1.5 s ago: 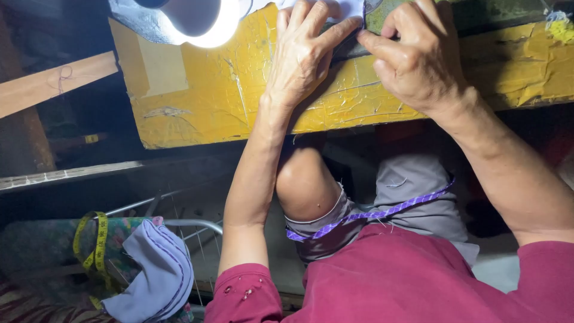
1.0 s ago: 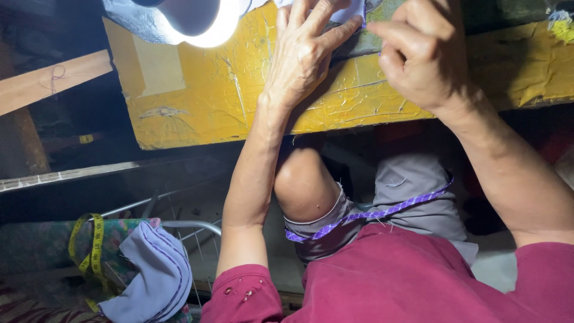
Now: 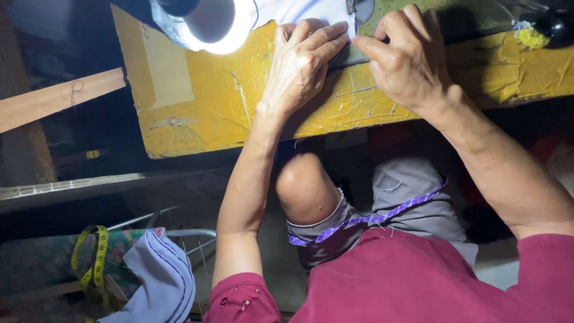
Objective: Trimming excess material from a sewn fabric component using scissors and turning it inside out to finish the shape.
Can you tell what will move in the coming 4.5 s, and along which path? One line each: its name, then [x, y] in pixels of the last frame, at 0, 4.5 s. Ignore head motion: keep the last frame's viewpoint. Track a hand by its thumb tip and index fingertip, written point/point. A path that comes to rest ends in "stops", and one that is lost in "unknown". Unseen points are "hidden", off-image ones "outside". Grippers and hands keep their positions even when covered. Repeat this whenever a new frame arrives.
lavender fabric piece with purple piping: [314, 11] outside
left hand: [322, 52]/[348, 34] [334, 60]/[339, 68]

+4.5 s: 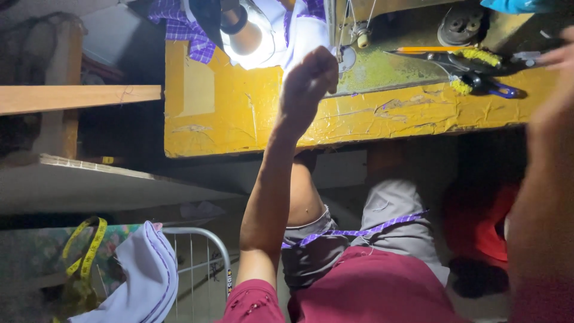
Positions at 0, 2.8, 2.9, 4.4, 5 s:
left hand: [331, 73]/[334, 78] [317, 98]/[313, 102] [317, 97]/[311, 102] [330, 61]/[329, 60] [328, 56]/[321, 61]

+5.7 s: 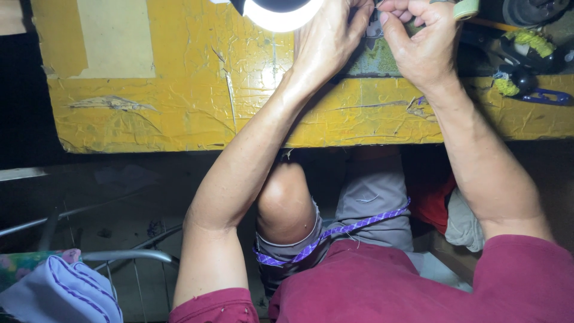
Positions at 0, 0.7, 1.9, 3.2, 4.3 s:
lavender fabric piece with purple piping: outside outside outside [285, 2] [256, 64]
large scissors with yellow-wrapped handles: [504, 52] [504, 52] [504, 52] [500, 52] [340, 135]
left hand: [367, 6]/[359, 17] [368, 5]/[361, 24] [375, 8]/[365, 15] outside [255, 83]/[259, 89]
right hand: [386, 11]/[379, 7] [385, 11]/[378, 6] [387, 10]/[383, 8] [522, 70]/[529, 36] [361, 156]/[331, 147]

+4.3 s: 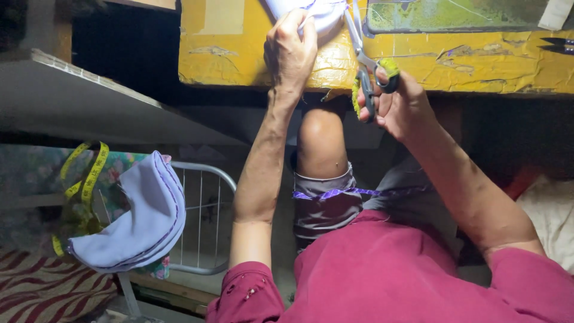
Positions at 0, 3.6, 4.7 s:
lavender fabric piece with purple piping: [309, 11] [416, 95] [374, 144]
left hand: [307, 18]/[309, 26] [347, 28]/[350, 34] [350, 129]/[356, 128]
right hand: [381, 73]/[361, 79] [459, 31]/[480, 23] [390, 132]/[393, 149]

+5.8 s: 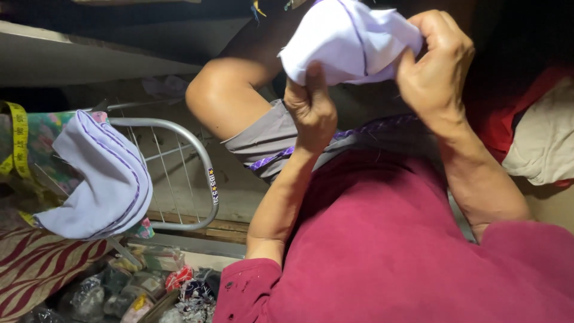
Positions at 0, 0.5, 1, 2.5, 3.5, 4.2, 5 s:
lavender fabric piece with purple piping: [350, 43] [352, 60] [375, 50] [353, 49] [333, 50] [364, 65] [337, 71]
left hand: [315, 68]/[315, 47] [273, 42]/[323, 19] [334, 59]/[351, 49] [313, 46]/[322, 24] [336, 54]/[337, 41] [359, 99]/[352, 78] [322, 76]/[319, 44]
right hand: [410, 42]/[408, 34] [412, 39]/[399, 50] [434, 22]/[439, 50] [402, 60]/[399, 54] [385, 65]/[380, 51] outside/[422, 13] [394, 79]/[368, 64]

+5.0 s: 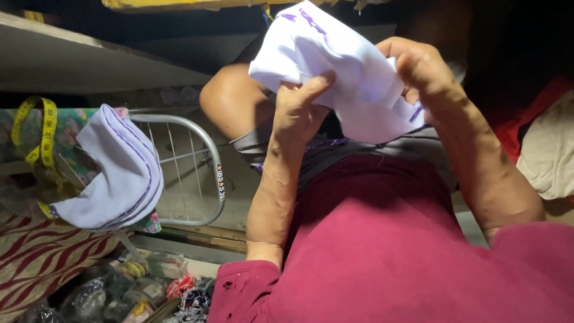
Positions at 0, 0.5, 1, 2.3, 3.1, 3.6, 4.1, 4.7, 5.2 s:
lavender fabric piece with purple piping: [341, 70] [361, 56] [360, 51] [382, 49] [384, 50] [383, 38] [355, 56] [337, 47] [324, 56]
left hand: [327, 74]/[326, 48] [328, 69]/[334, 56] [347, 71]/[357, 54] [344, 79]/[345, 65] [327, 57]/[328, 59] [354, 54]/[351, 51] [335, 36]/[331, 41] [319, 38]/[328, 32] [316, 39]/[318, 37]
right hand: [391, 73]/[370, 65] [398, 22]/[405, 29] outside [401, 41]/[383, 21] outside/[415, 4] [396, 56]/[394, 16] outside outside unknown

